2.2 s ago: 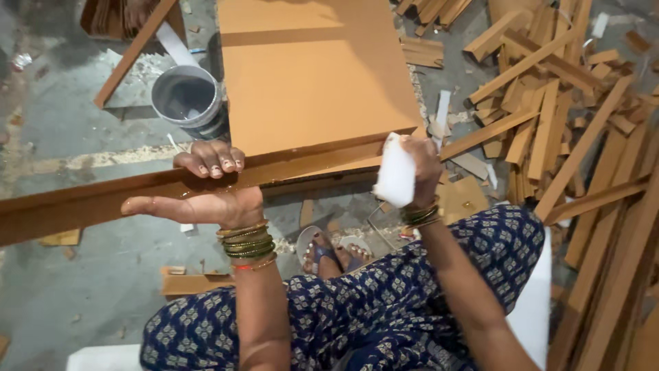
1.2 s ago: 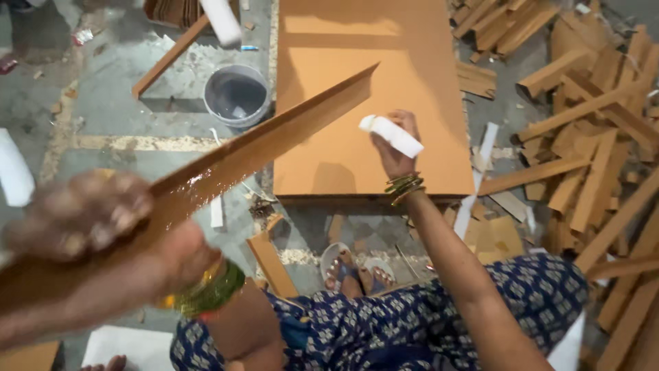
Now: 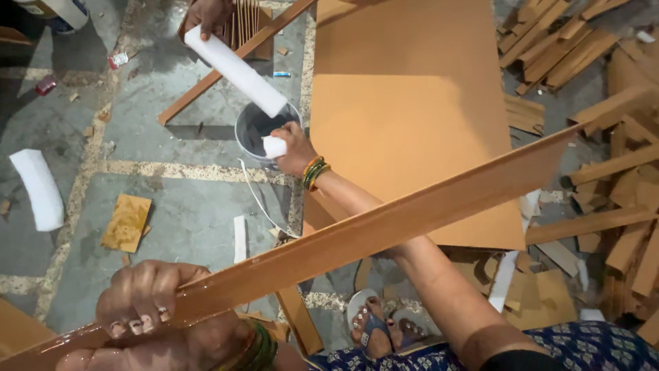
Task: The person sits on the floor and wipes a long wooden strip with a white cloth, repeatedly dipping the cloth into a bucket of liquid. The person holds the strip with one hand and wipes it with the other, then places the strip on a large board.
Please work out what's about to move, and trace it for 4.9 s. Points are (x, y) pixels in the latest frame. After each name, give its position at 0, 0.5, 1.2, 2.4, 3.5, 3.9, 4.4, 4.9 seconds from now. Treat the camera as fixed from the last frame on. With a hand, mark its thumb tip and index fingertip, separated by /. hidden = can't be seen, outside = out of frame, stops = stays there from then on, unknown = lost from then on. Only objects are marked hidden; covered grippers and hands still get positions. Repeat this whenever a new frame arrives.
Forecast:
long brown angled strip: (237, 285) (257, 278) (191, 287) (208, 244) (354, 237) (345, 251) (345, 261) (349, 255)
white foam wiping pad: (274, 146) (259, 146) (288, 157) (497, 223) (525, 268) (474, 288) (495, 296) (496, 295)
left hand: (83, 346)/(131, 337) (120, 319)/(127, 342) outside/(122, 339) (79, 312)/(158, 274) (350, 250)/(418, 244) (290, 264)/(376, 249) (280, 279)/(366, 254) (274, 279)/(362, 255)
right hand: (279, 151)/(272, 133) (265, 143)/(260, 139) (303, 163)/(294, 150) (503, 242)/(470, 231) (520, 293)/(545, 267) (493, 280)/(502, 266) (510, 278)/(527, 282) (493, 280)/(527, 283)

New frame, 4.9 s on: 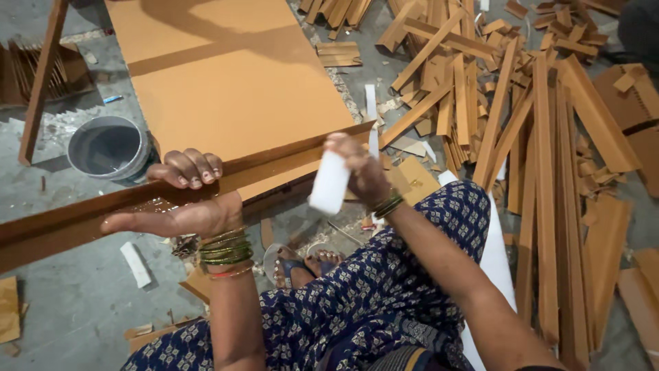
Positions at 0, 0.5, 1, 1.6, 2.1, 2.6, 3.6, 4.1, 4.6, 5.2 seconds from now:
long brown angled strip: (170, 194) (177, 191) (177, 191) (172, 189) (170, 191) (177, 197) (172, 186) (177, 205) (191, 201) (180, 218)
white foam wiping pad: (331, 181) (429, 128) (345, 180) (405, 153) (402, 148) (399, 128) (426, 126) (308, 170) (348, 152) (295, 189)
left hand: (104, 240)/(181, 188) (114, 228)/(194, 185) (125, 227)/(198, 182) (106, 230)/(180, 185) (102, 235)/(180, 190) (137, 229)/(205, 186) (106, 226)/(178, 184) (140, 228)/(200, 185) (141, 224)/(196, 189) (193, 201)/(220, 177)
right hand: (327, 173)/(341, 160) (410, 133)/(437, 113) (338, 166)/(353, 154) (394, 139)/(401, 127) (390, 139)/(391, 126) (382, 135)/(388, 116) (410, 124)/(417, 107) (296, 172)/(300, 151) (333, 160)/(338, 156) (288, 192)/(288, 178)

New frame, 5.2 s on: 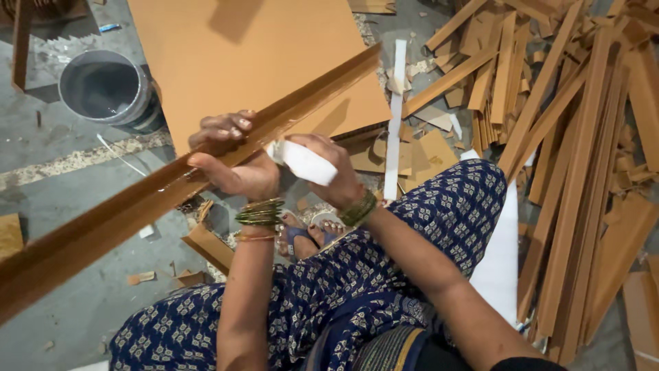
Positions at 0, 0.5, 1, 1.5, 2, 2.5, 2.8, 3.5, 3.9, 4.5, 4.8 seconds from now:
long brown angled strip: (175, 183) (167, 186) (146, 166) (108, 159) (35, 223) (26, 235) (113, 259) (61, 255) (45, 247) (108, 121) (117, 133)
white foam wiping pad: (304, 162) (307, 127) (367, 99) (279, 103) (291, 61) (132, 184) (140, 208) (144, 205) (147, 220) stops
left hand: (190, 166)/(222, 139) (188, 171)/(234, 140) (94, 181)/(166, 150) (129, 159)/(186, 133) outside/(67, 185) outside outside outside/(9, 277) outside (111, 163)/(184, 102) (94, 140)/(154, 120)
right hand: (296, 160)/(297, 145) (301, 131)/(306, 112) (362, 98)/(369, 91) (318, 113)/(331, 98) (325, 67)/(313, 66) (193, 189)/(199, 187) (187, 221)/(200, 208) (208, 207)/(211, 203) (243, 215)/(238, 211) (307, 152)/(319, 120) (322, 150)/(324, 124)

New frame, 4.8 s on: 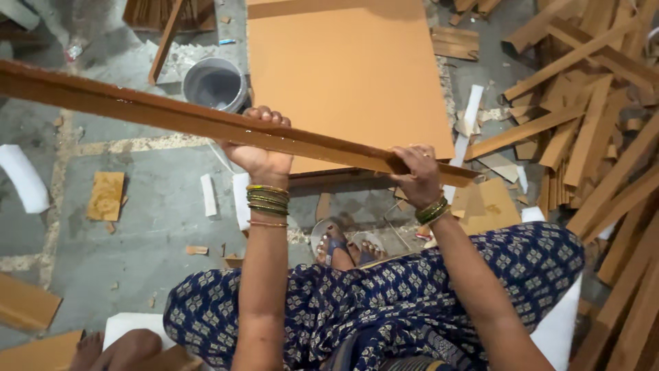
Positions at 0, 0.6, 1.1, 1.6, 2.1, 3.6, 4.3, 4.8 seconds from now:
long brown angled strip: (221, 126) (221, 127) (224, 148) (231, 135) (224, 153) (259, 144) (259, 147) (252, 139)
left hand: (205, 128)/(253, 120) (225, 120)/(260, 132) (168, 143)/(202, 134) (182, 140)/(221, 125) (135, 159)/(182, 146) (165, 142)/(190, 132) (253, 130)/(260, 139) (285, 135)/(298, 146)
right hand: (387, 174)/(394, 151) (385, 182)/(390, 161) (387, 177)/(390, 155) (416, 158)/(412, 141) (424, 154)/(423, 138) (476, 153)/(468, 143) (404, 175)/(399, 157) (381, 176)/(375, 154)

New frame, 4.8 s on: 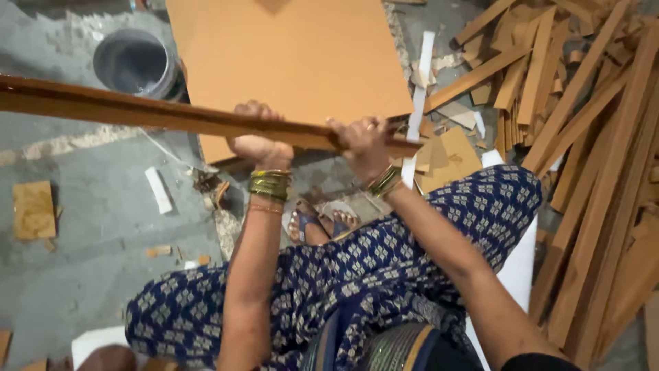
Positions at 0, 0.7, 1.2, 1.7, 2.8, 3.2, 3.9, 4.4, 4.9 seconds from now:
long brown angled strip: (191, 118) (162, 101) (155, 116) (150, 90) (161, 73) (161, 69) (167, 78) (152, 73) (75, 158)
left hand: (228, 109)/(245, 119) (223, 104)/(251, 108) (179, 113)/(222, 118) (216, 102)/(247, 115) (228, 105)/(266, 115) (229, 100)/(265, 107) (235, 107)/(277, 115) (213, 116)/(265, 123) (93, 186)/(181, 154)
right hand: (340, 139)/(330, 117) (329, 144)/(336, 128) (319, 157)/(334, 123) (323, 159)/(338, 143) (310, 160)/(331, 146) (325, 147)/(333, 134) (329, 149)/(329, 135) (310, 140)/(305, 133) (160, 102)/(177, 98)

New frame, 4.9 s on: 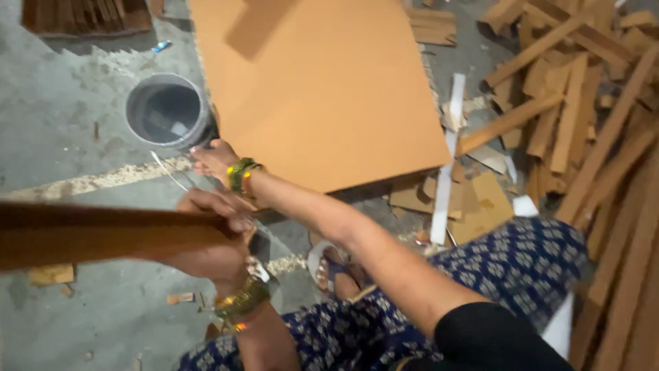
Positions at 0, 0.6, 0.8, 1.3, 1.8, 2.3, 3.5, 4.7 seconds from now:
long brown angled strip: (113, 232) (93, 258) (80, 212) (184, 69) (326, 73) (315, 92) (390, 118) (131, 163)
grey plastic bucket: (170, 112) (133, 168) (125, 179) stops
left hand: (131, 259)/(219, 217) (130, 288)/(191, 207) (112, 243)/(156, 199) (213, 155)/(234, 160) (267, 182)/(312, 209) (261, 205)/(295, 224) (304, 213)/(315, 241) (164, 289)/(182, 253)
right hand: (186, 144)/(201, 136) (158, 173)/(173, 144) (177, 179)/(173, 173) (433, 136)/(437, 119) (413, 140)/(413, 120) (413, 146)/(415, 131) (432, 86)/(427, 73) (251, 223)/(241, 219)

